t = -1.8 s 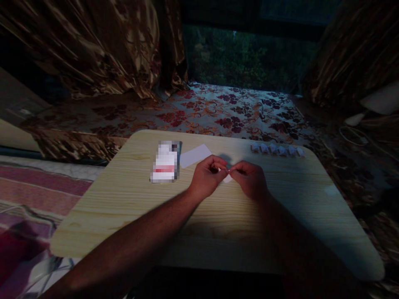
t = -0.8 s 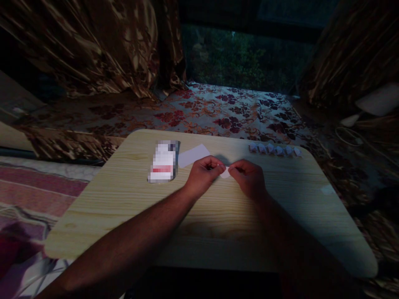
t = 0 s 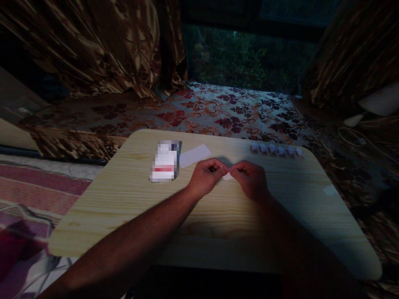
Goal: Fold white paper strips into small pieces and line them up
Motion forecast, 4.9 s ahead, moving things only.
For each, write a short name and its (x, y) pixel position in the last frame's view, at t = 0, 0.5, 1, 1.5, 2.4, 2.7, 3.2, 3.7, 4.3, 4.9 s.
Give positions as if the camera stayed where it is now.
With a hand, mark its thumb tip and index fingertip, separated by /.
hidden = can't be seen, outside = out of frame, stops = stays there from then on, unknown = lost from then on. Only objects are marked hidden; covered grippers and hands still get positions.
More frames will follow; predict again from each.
small folded white paper: (227, 175) (227, 175) (226, 173) (227, 167) (223, 160) (225, 164) (228, 169) (229, 167) (228, 170) (228, 174)
left hand: (229, 169)/(227, 171) (228, 170)/(226, 172) (227, 167)/(224, 170) (224, 163)/(223, 165) (223, 163)/(215, 158) (230, 170)/(223, 156) (226, 168)/(223, 163) (229, 169)/(226, 166) stops
right hand: (231, 170)/(231, 173) (231, 171)/(231, 175) (230, 169)/(228, 170) (248, 157)/(245, 152) (228, 170)/(229, 163) (230, 169)/(230, 171) (232, 171)/(231, 165) (233, 170)/(233, 170) stops

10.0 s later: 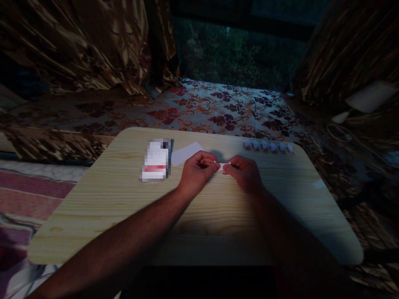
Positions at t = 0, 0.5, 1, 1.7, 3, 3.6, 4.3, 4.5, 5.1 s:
small folded white paper: (221, 167) (221, 169) (220, 172) (219, 167) (221, 168) (221, 172) (221, 173) stops

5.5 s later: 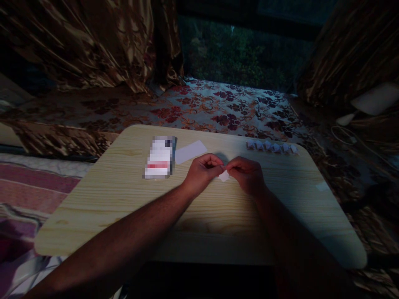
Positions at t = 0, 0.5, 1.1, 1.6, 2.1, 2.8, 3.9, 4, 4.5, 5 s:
small folded white paper: (224, 174) (224, 169) (224, 169) (223, 167) (224, 168) (225, 168) (223, 167) (223, 167) (223, 168) (224, 163)
left hand: (225, 169)/(222, 166) (225, 167)/(220, 160) (226, 167)/(221, 161) (227, 170)/(221, 160) (225, 168)/(220, 158) (226, 168)/(220, 159) (228, 171)/(222, 160) (228, 170)/(222, 159) (228, 170)/(222, 159) (228, 168)/(223, 165)

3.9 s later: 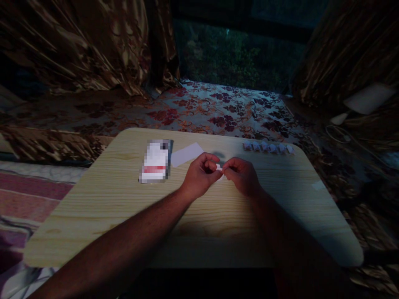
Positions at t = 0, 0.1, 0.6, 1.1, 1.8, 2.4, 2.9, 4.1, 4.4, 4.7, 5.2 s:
left hand: (225, 173)/(219, 162) (225, 172)/(218, 161) (225, 172)/(219, 161) (225, 170)/(220, 167) (224, 168)/(220, 171) (225, 169)/(221, 173) stops

